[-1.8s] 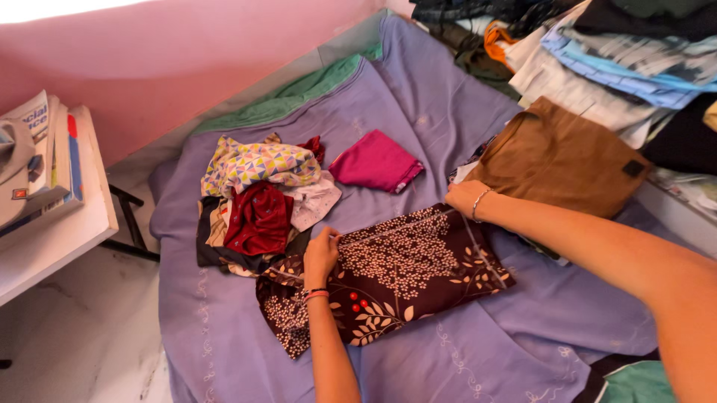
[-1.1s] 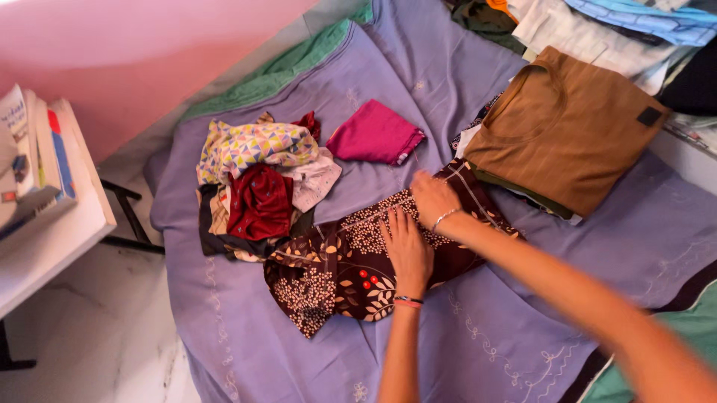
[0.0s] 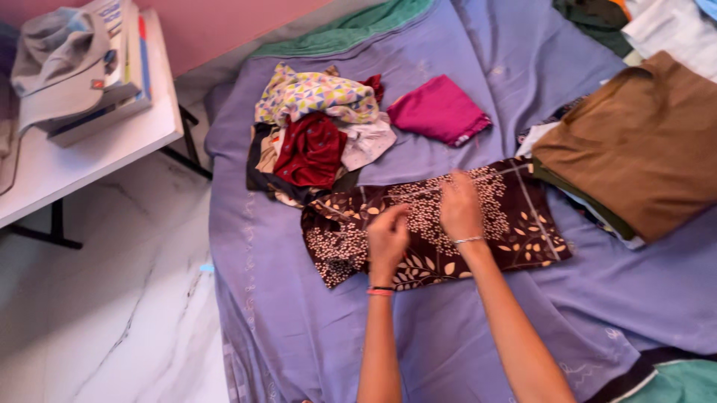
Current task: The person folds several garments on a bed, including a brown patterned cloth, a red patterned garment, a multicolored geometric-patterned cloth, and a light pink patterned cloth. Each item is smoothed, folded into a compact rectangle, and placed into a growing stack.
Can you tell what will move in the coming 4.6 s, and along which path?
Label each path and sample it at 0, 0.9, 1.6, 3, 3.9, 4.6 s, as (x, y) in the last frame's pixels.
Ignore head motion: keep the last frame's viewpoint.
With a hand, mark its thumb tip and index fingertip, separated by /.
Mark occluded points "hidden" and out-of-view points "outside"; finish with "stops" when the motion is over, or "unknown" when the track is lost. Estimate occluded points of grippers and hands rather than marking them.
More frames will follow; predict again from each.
dark brown floral cloth: (428, 227) (433, 232) (431, 230) (505, 264) (515, 228) (524, 230)
left hand: (403, 215)/(404, 207) (300, 198)/(298, 190) (349, 204)/(359, 192) (412, 217)/(419, 213) (399, 199)/(401, 189) (409, 197)/(403, 203)
right hand: (445, 192)/(444, 182) (399, 191)/(395, 186) (404, 199)/(400, 183) (589, 239)/(612, 234) (586, 188)/(590, 184) (593, 162)/(605, 157)

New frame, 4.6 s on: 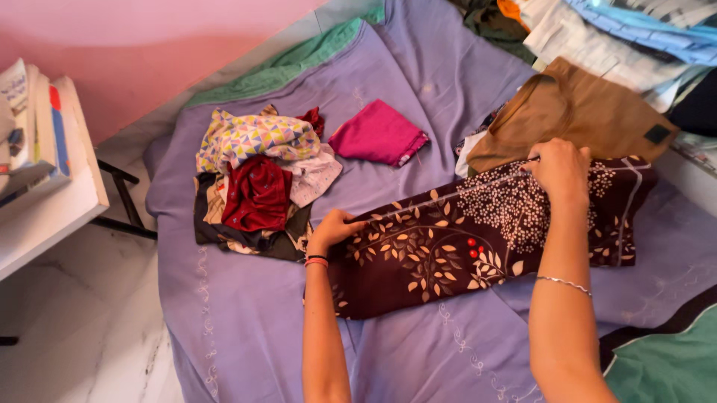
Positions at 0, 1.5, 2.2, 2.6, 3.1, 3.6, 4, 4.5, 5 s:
left hand: (365, 224)/(360, 230) (323, 233)/(327, 220) (309, 229)/(303, 226) (352, 254)/(345, 235) (319, 297)/(320, 296) (336, 311)/(328, 305) (330, 300)/(333, 298) (323, 304)/(328, 303) (366, 251)/(357, 232)
right hand: (522, 165)/(531, 159) (435, 202)/(431, 202) (403, 191)/(406, 183) (357, 253)/(353, 227) (380, 237)/(380, 210) (381, 236)/(382, 210) (381, 236)/(382, 210) (381, 235)/(382, 210) (370, 245)/(366, 219)

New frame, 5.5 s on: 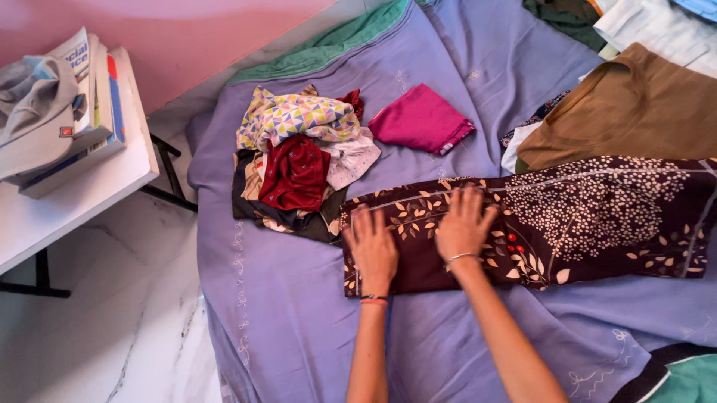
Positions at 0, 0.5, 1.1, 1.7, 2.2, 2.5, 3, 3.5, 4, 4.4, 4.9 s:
dark brown floral cloth: (524, 226) (529, 230) (529, 232) (485, 238) (515, 235) (517, 235) (529, 236) (523, 238) stops
left hand: (388, 228)/(377, 208) (379, 217)/(364, 197) (367, 244)/(361, 250) (316, 238)/(319, 226) (429, 244)/(416, 200) (452, 248)/(423, 213) (407, 300)/(418, 254) (386, 295)/(394, 284) (405, 289)/(402, 276) (428, 242)/(410, 217) (427, 227)/(420, 201)
right hand: (445, 214)/(452, 189) (456, 213)/(467, 185) (405, 237)/(413, 210) (356, 242)/(366, 217) (457, 207)/(424, 207) (435, 218)/(431, 215) (459, 213)/(468, 208) (456, 240)/(457, 241) (476, 228)/(489, 223) (436, 224)/(444, 197) (429, 230)/(429, 204)

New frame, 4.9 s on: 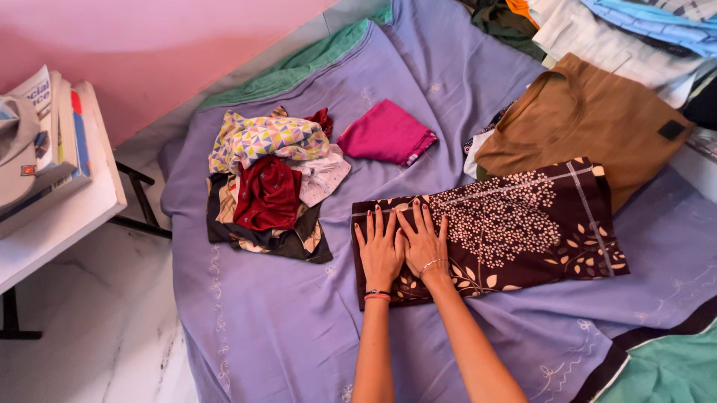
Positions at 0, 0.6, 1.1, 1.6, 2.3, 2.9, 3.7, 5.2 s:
dark brown floral cloth: (488, 235) (490, 234) (489, 236) (478, 237) (403, 245) (412, 246) (413, 244) (420, 246)
left hand: (399, 231)/(391, 207) (384, 236)/(372, 219) (374, 247)/(352, 250) (359, 239)/(350, 219) (328, 224)/(318, 191) (425, 236)/(394, 211) (406, 247)/(385, 225) (371, 232)/(357, 212)
right hand: (402, 234)/(400, 209) (395, 245)/(387, 220) (411, 246)/(413, 221) (399, 243)/(401, 220) (349, 243)/(341, 232) (413, 215)/(407, 209) (408, 218)/(405, 210) (379, 231)/(378, 207)

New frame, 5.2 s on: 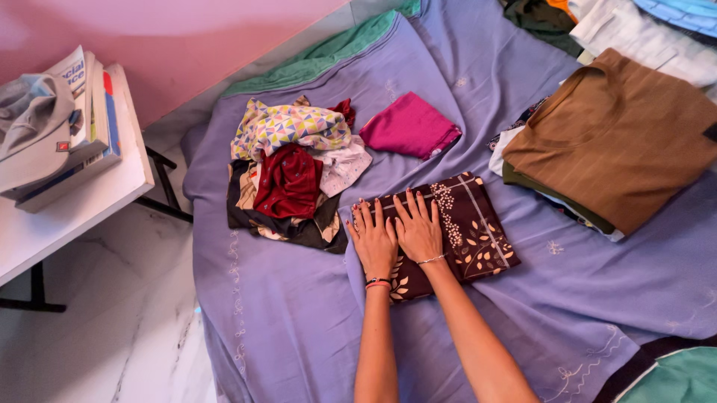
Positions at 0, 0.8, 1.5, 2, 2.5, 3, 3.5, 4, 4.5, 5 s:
dark brown floral cloth: (437, 237) (434, 240) (463, 233) (464, 230) (419, 233) (417, 236) (419, 239) (391, 237) (382, 236) (385, 239)
left hand: (388, 221)/(375, 200) (381, 218)/(363, 211) (489, 234)/(463, 212) (457, 215)/(460, 199) (311, 234)/(303, 218) (464, 223)/(444, 195) (520, 232)/(507, 200) (421, 201)/(442, 191) (412, 204)/(414, 195) (419, 250)/(408, 229)
right hand: (396, 221)/(396, 196) (471, 218)/(472, 206) (512, 217)/(522, 219) (517, 208)/(517, 220) (516, 203)/(513, 203) (515, 210)/(520, 213) (517, 208)/(529, 205) (445, 222)/(450, 192) (469, 219)/(469, 214) (445, 236)/(465, 238)

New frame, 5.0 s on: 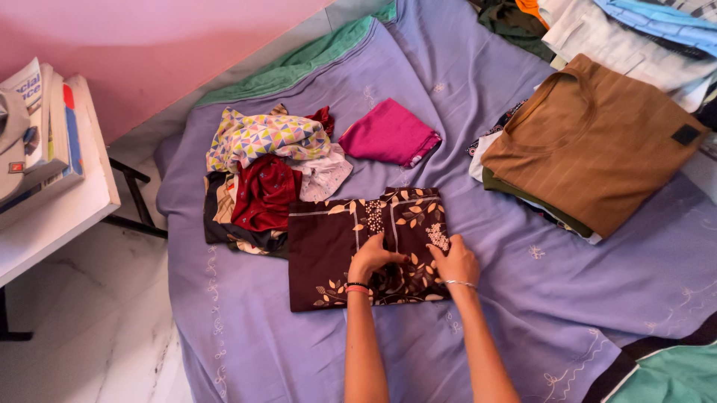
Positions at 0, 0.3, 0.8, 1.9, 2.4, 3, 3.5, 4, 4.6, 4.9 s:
dark brown floral cloth: (370, 250) (375, 250) (411, 244) (415, 249) (413, 250) (416, 251) (417, 249) stops
left hand: (404, 259)/(392, 239) (407, 265)/(398, 251) (449, 245)/(423, 219) (440, 229)/(434, 206) (445, 242)/(431, 216) (451, 249)/(444, 223) (442, 277)/(421, 235) (412, 278)/(399, 253) (415, 273)/(400, 248) (430, 281)/(420, 256)
right hand: (429, 244)/(449, 246) (447, 236)/(456, 241) (491, 214)/(502, 210) (441, 210)/(445, 186) (453, 244)/(459, 215) (458, 248)/(453, 221) (451, 242)/(455, 222) (425, 237)/(425, 227) (411, 263)/(395, 249) (430, 278)/(419, 252)

